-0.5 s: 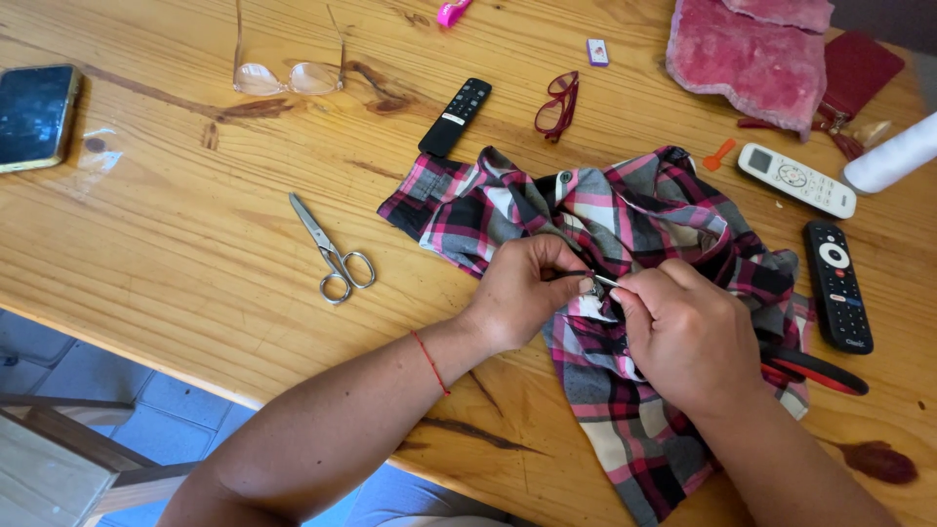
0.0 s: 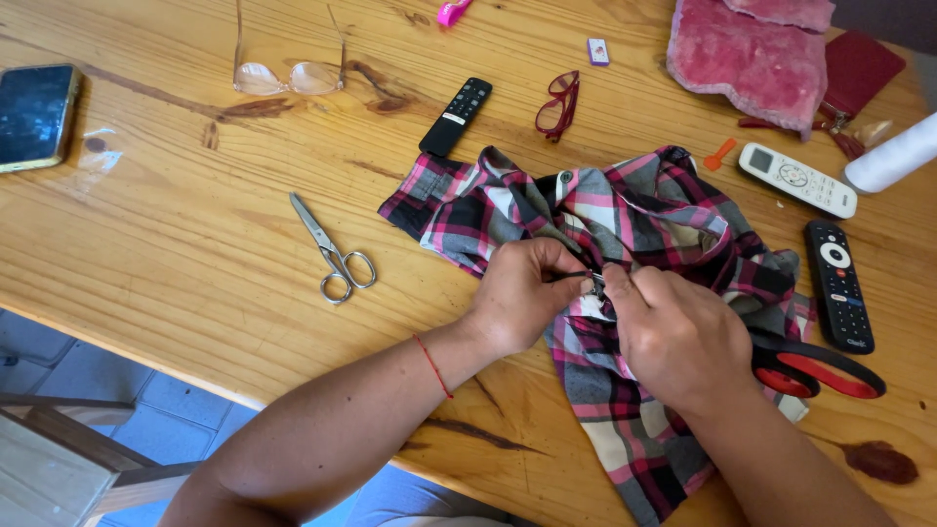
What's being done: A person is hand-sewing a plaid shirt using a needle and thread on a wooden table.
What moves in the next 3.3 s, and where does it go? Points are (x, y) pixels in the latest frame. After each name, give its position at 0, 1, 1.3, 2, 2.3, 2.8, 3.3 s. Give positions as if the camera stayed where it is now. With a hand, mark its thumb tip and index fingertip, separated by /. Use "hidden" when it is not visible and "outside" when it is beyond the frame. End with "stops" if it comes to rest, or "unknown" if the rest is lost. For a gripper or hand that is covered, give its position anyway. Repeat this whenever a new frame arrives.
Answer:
red and black handled scissors: (783, 360) (743, 345) (741, 344) (654, 292) stops
left hand: (589, 283)/(588, 277) (596, 287)/(597, 278) (597, 292)/(600, 286) stops
right hand: (629, 285)/(615, 282) (601, 281)/(610, 281) (617, 285)/(616, 288) (618, 291)/(616, 286) (610, 290)/(613, 279) (620, 280)/(615, 280) (619, 285)/(618, 283)

